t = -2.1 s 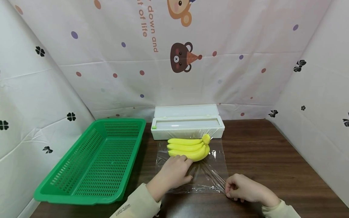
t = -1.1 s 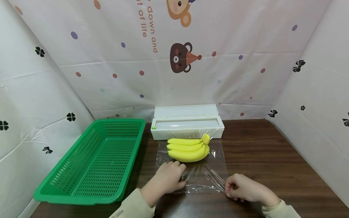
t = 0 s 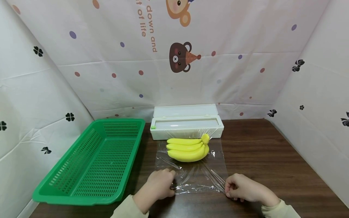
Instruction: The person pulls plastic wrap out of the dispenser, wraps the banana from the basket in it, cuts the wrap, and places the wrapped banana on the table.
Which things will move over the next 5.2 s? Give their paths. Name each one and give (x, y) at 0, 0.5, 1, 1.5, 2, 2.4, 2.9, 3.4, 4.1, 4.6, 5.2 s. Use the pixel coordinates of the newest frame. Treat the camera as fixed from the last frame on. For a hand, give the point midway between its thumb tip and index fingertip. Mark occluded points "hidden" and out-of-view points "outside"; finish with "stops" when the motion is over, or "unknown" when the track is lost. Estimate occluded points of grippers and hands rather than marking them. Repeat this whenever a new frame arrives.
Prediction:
clear plastic wrap sheet: (190, 166) (190, 166) (190, 166) (190, 166) (190, 166) (190, 165) (191, 165) (190, 164) (190, 163) (190, 162) (190, 158)
left hand: (174, 188) (166, 193) (164, 194) (160, 197) (159, 196) (158, 196) (158, 195) (158, 191) (157, 186) (156, 181) (154, 170)
right hand: (229, 197) (230, 197) (229, 197) (230, 197) (230, 196) (230, 196) (231, 194) (231, 188) (232, 181) (233, 176) (233, 167)

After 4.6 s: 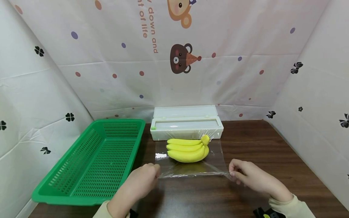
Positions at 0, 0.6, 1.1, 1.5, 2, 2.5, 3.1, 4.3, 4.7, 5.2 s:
clear plastic wrap sheet: (190, 162) (190, 158) (190, 156) (190, 154) (190, 151) stops
left hand: (156, 181) (154, 170) (154, 165) (155, 160) (153, 153) (154, 150) (154, 147) (156, 142) (157, 146) (161, 147)
right hand: (233, 176) (233, 168) (234, 162) (233, 157) (230, 151) (227, 147) (223, 145) (219, 142) (218, 144) (214, 145)

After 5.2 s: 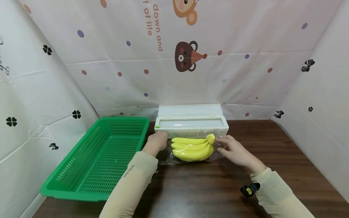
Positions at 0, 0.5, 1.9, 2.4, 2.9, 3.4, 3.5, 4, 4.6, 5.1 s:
left hand: (165, 146) (168, 147) (168, 143) (184, 146) (190, 154) stops
right hand: (219, 145) (218, 145) (217, 144) (217, 145) (217, 144) (217, 144) (217, 144) (216, 142) (206, 149) (199, 157)

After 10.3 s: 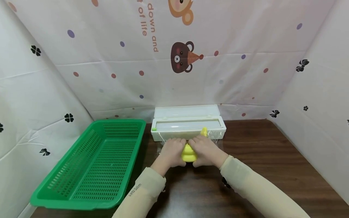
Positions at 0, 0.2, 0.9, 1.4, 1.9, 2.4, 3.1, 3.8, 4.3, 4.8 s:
yellow banana bunch: (189, 151) (189, 152) (191, 155) (191, 158) (192, 159) (193, 162) (194, 164) (195, 168) (194, 167) (192, 165)
clear plastic wrap sheet: (189, 146) (189, 147) (191, 148) (191, 149) (191, 149) stops
left hand: (185, 157) (186, 157) (188, 160) (188, 163) (190, 165) (190, 168) (190, 171) (190, 176) (190, 175) (191, 169)
right hand: (195, 157) (195, 157) (197, 161) (197, 165) (197, 166) (198, 169) (199, 172) (201, 175) (200, 174) (198, 172)

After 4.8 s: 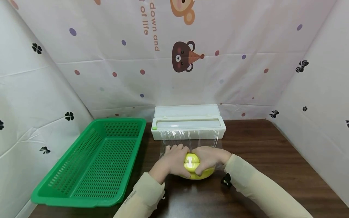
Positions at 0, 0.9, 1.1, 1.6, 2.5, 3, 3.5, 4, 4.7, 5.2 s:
yellow banana bunch: (193, 164) (193, 163) (194, 162) (194, 161) (193, 158) (192, 157) (192, 156) (191, 154) (191, 152) (190, 151)
clear plastic wrap sheet: (191, 151) (191, 150) (192, 149) (192, 149) (191, 147) (191, 147) (190, 147) (190, 146) stops
left hand: (191, 168) (190, 168) (189, 166) (187, 164) (187, 161) (187, 160) (187, 160) (186, 161) (189, 155) (191, 153)
right hand: (198, 171) (198, 169) (198, 168) (196, 162) (193, 158) (195, 156) (195, 158) (194, 156) (193, 154) (192, 152)

